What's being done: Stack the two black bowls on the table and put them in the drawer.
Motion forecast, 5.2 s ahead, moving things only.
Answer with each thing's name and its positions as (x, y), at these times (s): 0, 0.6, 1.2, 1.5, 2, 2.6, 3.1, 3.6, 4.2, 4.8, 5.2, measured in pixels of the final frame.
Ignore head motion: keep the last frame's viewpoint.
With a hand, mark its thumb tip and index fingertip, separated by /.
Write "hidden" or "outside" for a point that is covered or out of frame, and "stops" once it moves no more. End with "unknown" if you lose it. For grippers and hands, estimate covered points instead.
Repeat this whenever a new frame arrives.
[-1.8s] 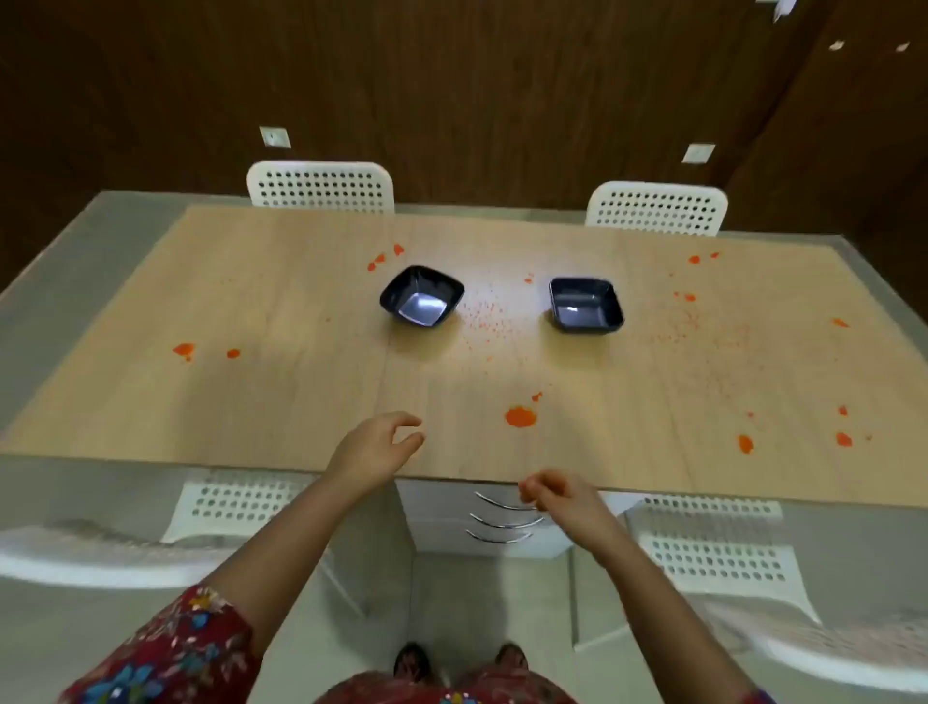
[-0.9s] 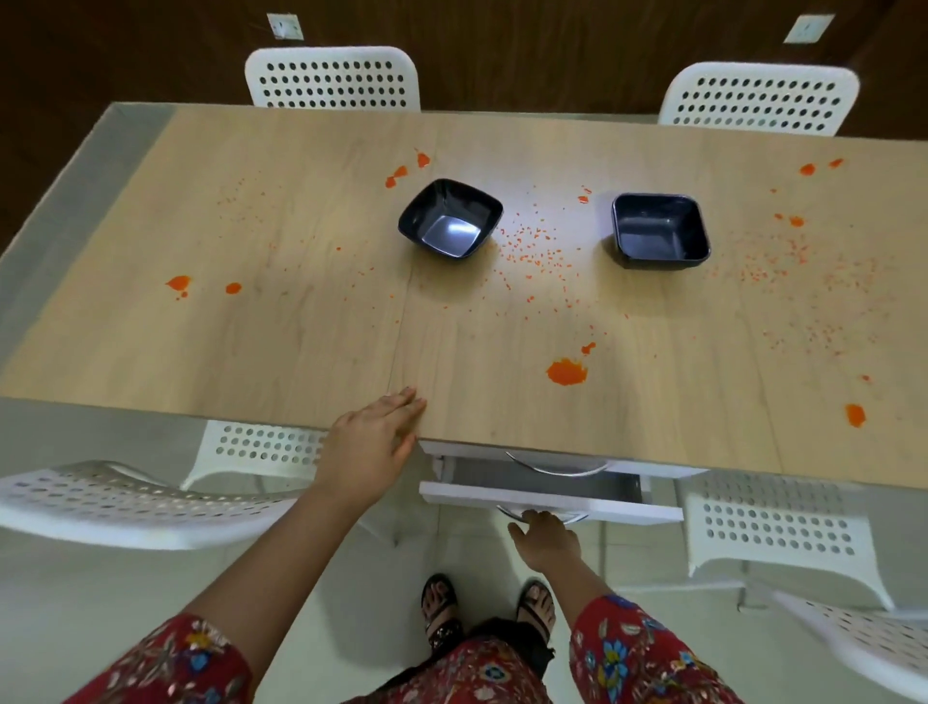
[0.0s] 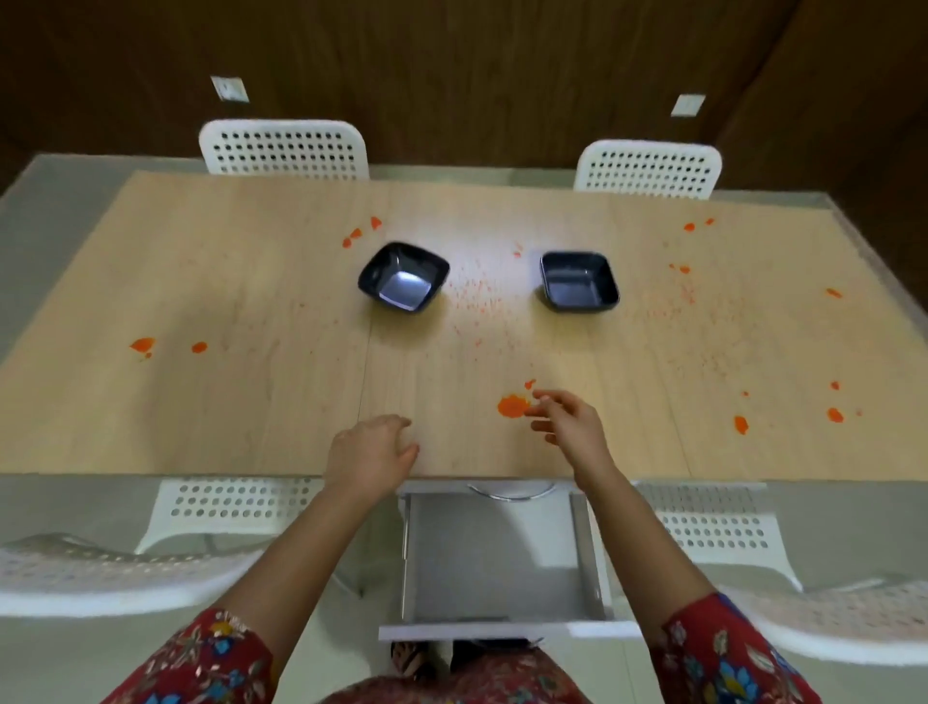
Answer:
black square bowl: (403, 277) (407, 269) (450, 308) (477, 394) (519, 545) (499, 539) (500, 534) (500, 534) hidden hidden hidden
black square bowl: (579, 282) (578, 281) (515, 296) (490, 394) (523, 542) (503, 537) (502, 534) (502, 534) hidden hidden hidden
white drawer with metal handle: (505, 569) (505, 569) (505, 569) (505, 569) (505, 569) (505, 569) (505, 569) (507, 562) (498, 504) (489, 507) (489, 507)
left hand: (413, 438)/(407, 414) (400, 284)/(368, 285) (423, 312)/(424, 284) (434, 385)/(453, 360) (421, 470)/(418, 429) (429, 494)/(418, 448) (430, 493)/(415, 447) (429, 491)/(417, 447) stops
right hand: (546, 400)/(534, 395) (589, 308)/(587, 315) (552, 303)/(534, 306) (530, 377)/(521, 376) (560, 570)/(546, 554) (526, 566)/(523, 546) (514, 605)/(505, 617) (504, 614)/(504, 621) (497, 517)/(499, 496) (518, 502)/(509, 493) (510, 529)/(510, 509)

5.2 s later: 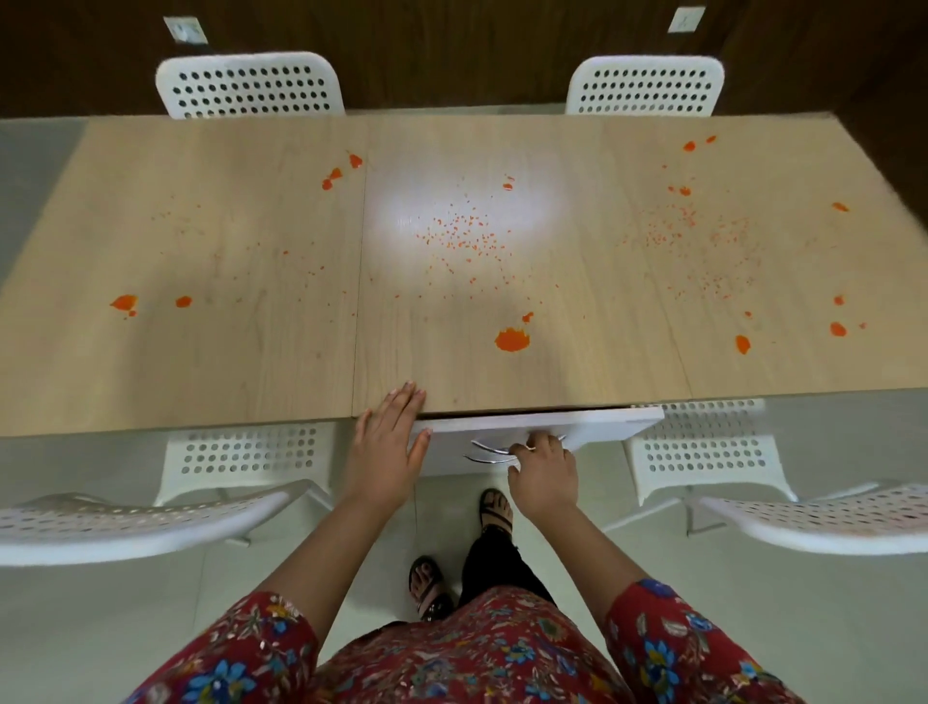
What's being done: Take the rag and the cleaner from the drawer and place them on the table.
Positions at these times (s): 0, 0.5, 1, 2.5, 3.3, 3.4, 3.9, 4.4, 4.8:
white drawer with metal handle: (525, 430) (530, 500) (520, 518) (520, 518) (520, 518) (520, 518) (520, 518) (525, 496) (526, 433)
blue rag: hidden (468, 481) (467, 505) (378, 357) (375, 352) (376, 349) (370, 358) stops
clear spray bottle with blue nozzle: hidden (554, 482) (554, 482) (529, 397) (452, 283) (452, 275) stops
left hand: (425, 427)/(417, 391) (424, 429)/(415, 389) (425, 439)/(417, 389) (368, 350)/(362, 359) (391, 395)/(390, 353) (390, 395)/(391, 353) (386, 411)/(385, 367) stops
right hand: (515, 464)/(514, 446) (512, 538)/(522, 598) (479, 524)/(497, 515) (516, 445)/(511, 384) (429, 303)/(466, 267) (428, 298)/(468, 263) (531, 584)/(521, 604) (518, 567)/(541, 573) (509, 453)/(524, 454)

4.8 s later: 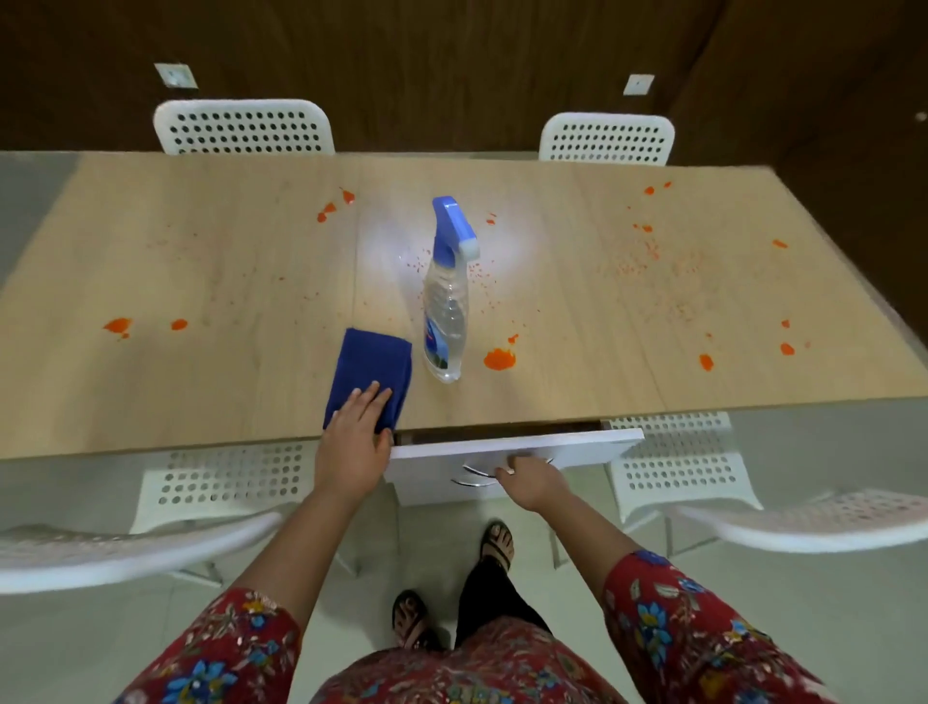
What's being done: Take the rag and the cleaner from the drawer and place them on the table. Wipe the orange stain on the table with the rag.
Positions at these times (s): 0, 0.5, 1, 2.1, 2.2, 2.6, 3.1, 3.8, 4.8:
white drawer with metal handle: (513, 449) (482, 442) (482, 442) (482, 442) (482, 442) (482, 442) hidden hidden hidden
blue rag: (370, 377) (370, 377) (370, 377) (367, 375) (393, 374) (517, 324) (692, 262) (880, 274) (781, 247)
clear spray bottle with blue nozzle: (447, 296) (447, 296) (418, 301) (154, 329) (156, 325) (156, 325) hidden hidden hidden
left hand: (385, 427)/(383, 387) (409, 387)/(382, 341) (463, 351)/(413, 307) (274, 386)/(209, 393) (307, 393)/(268, 388) (476, 307)/(477, 277) (652, 243)/(651, 227) (691, 254)/(697, 232) (686, 233)/(690, 222)
right hand: (498, 466)/(512, 469) (490, 413)/(481, 421) (478, 396)/(466, 398) (366, 379)/(378, 368) (391, 372)/(401, 363) (532, 292)/(512, 305) (695, 246)/(693, 243) (880, 284)/(882, 285) (786, 260)/(781, 246)

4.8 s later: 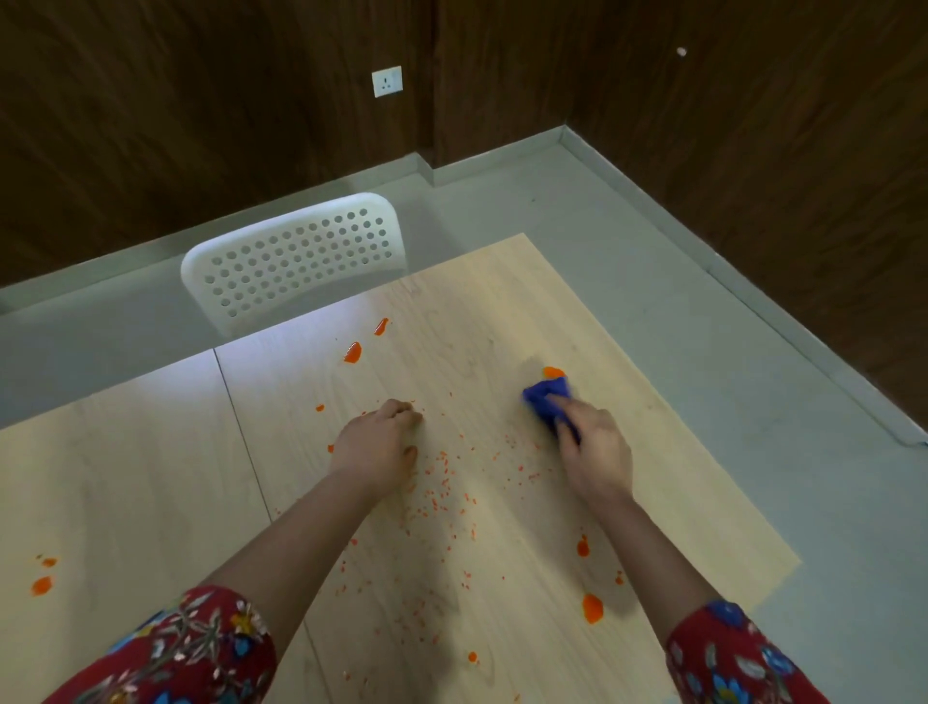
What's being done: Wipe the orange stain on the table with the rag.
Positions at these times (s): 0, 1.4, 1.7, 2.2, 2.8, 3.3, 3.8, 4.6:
blue rag: (551, 404) (591, 445) (559, 474) (533, 542) (536, 404) (474, 362) (391, 445) (443, 370)
left hand: (414, 435)/(420, 400) (399, 534)/(396, 459) (405, 557)/(408, 492) (393, 581)/(399, 520) (310, 555)/(286, 490) (308, 527)/(277, 469) stops
right hand: (563, 423)/(552, 398) (580, 464)/(589, 439) (561, 458)/(569, 436) (536, 515)/(536, 494) (542, 424)/(546, 395) (493, 378)/(485, 351) (430, 429)/(388, 446) (468, 365)/(440, 347)

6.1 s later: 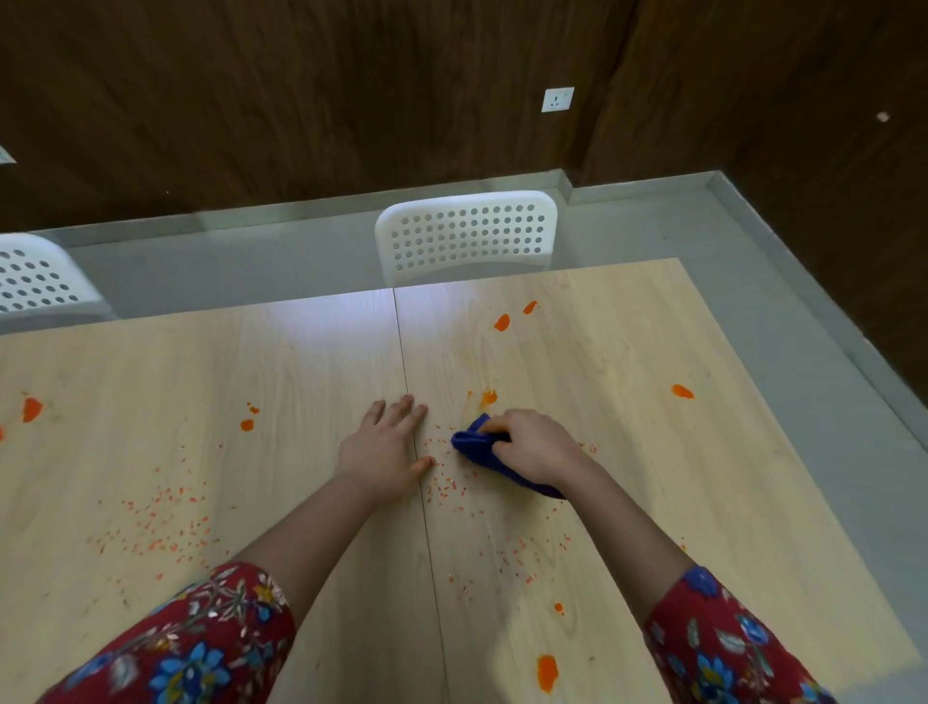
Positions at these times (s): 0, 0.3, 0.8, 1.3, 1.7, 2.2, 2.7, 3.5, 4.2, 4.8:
blue rag: (490, 450) (524, 386) (624, 416) (535, 421) (455, 441) (620, 494) (643, 590) (572, 616) (629, 669) (530, 582)
left hand: (435, 453)/(424, 394) (437, 455)/(423, 395) (435, 456)/(422, 396) (422, 496)/(391, 425) (413, 505)/(376, 437) (408, 543)/(373, 441) (392, 563)/(369, 468) (379, 575)/(366, 491) stops
right hand: (499, 440)/(476, 431) (535, 381)/(516, 365) (633, 416)/(624, 390) (547, 435)/(538, 406) (471, 454)/(458, 428) (620, 516)/(627, 489) (647, 569)/(650, 536) (584, 595)/(605, 576) (637, 653)/(641, 645) (533, 562)/(532, 544)

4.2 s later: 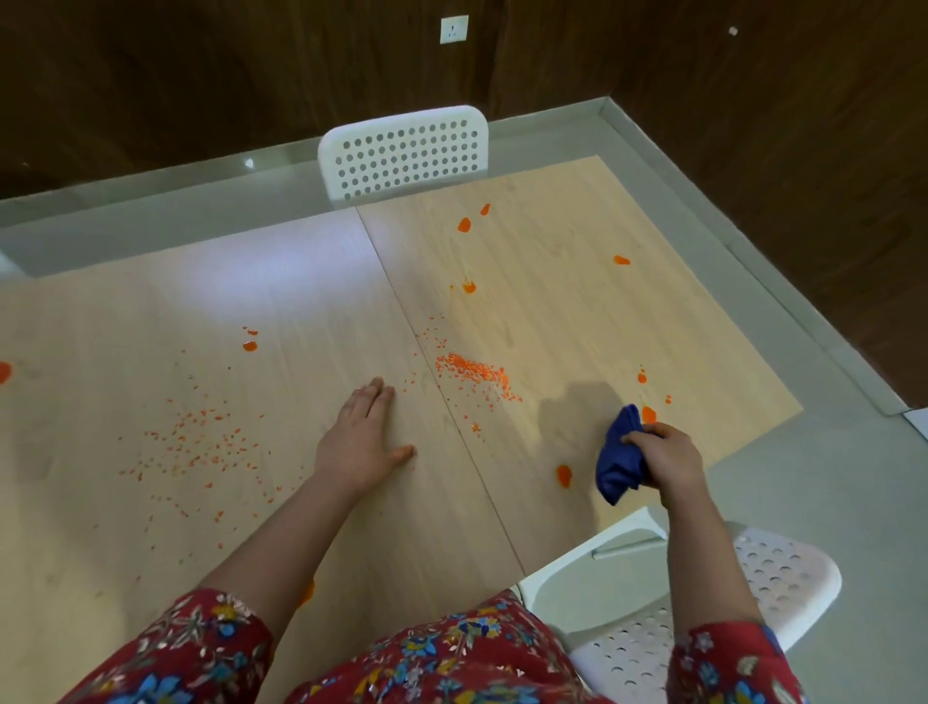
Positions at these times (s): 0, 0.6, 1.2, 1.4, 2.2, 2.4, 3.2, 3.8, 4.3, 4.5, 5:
blue rag: (621, 454) (537, 414) (500, 351) (511, 325) (396, 335) (429, 310) (391, 372) (426, 421) (435, 399) (451, 369) (372, 377)
left hand: (412, 439)/(384, 377) (412, 441)/(384, 377) (390, 429)/(368, 360) (361, 417)/(325, 349) (363, 417)/(323, 351) (361, 417)/(323, 351) (309, 455)/(290, 399) (313, 464)/(290, 403) (309, 468)/(285, 406) (311, 468)/(286, 407) (291, 460)/(265, 414)
right hand: (624, 440)/(627, 436) (537, 396)/(533, 387) (505, 351)/(502, 329) (513, 339)/(517, 321) (412, 343)/(398, 328) (443, 312)/(431, 296) (408, 374)/(389, 360) (427, 418)/(432, 392) (424, 420)/(439, 389) (452, 388)/(456, 360) (390, 389)/(382, 361)

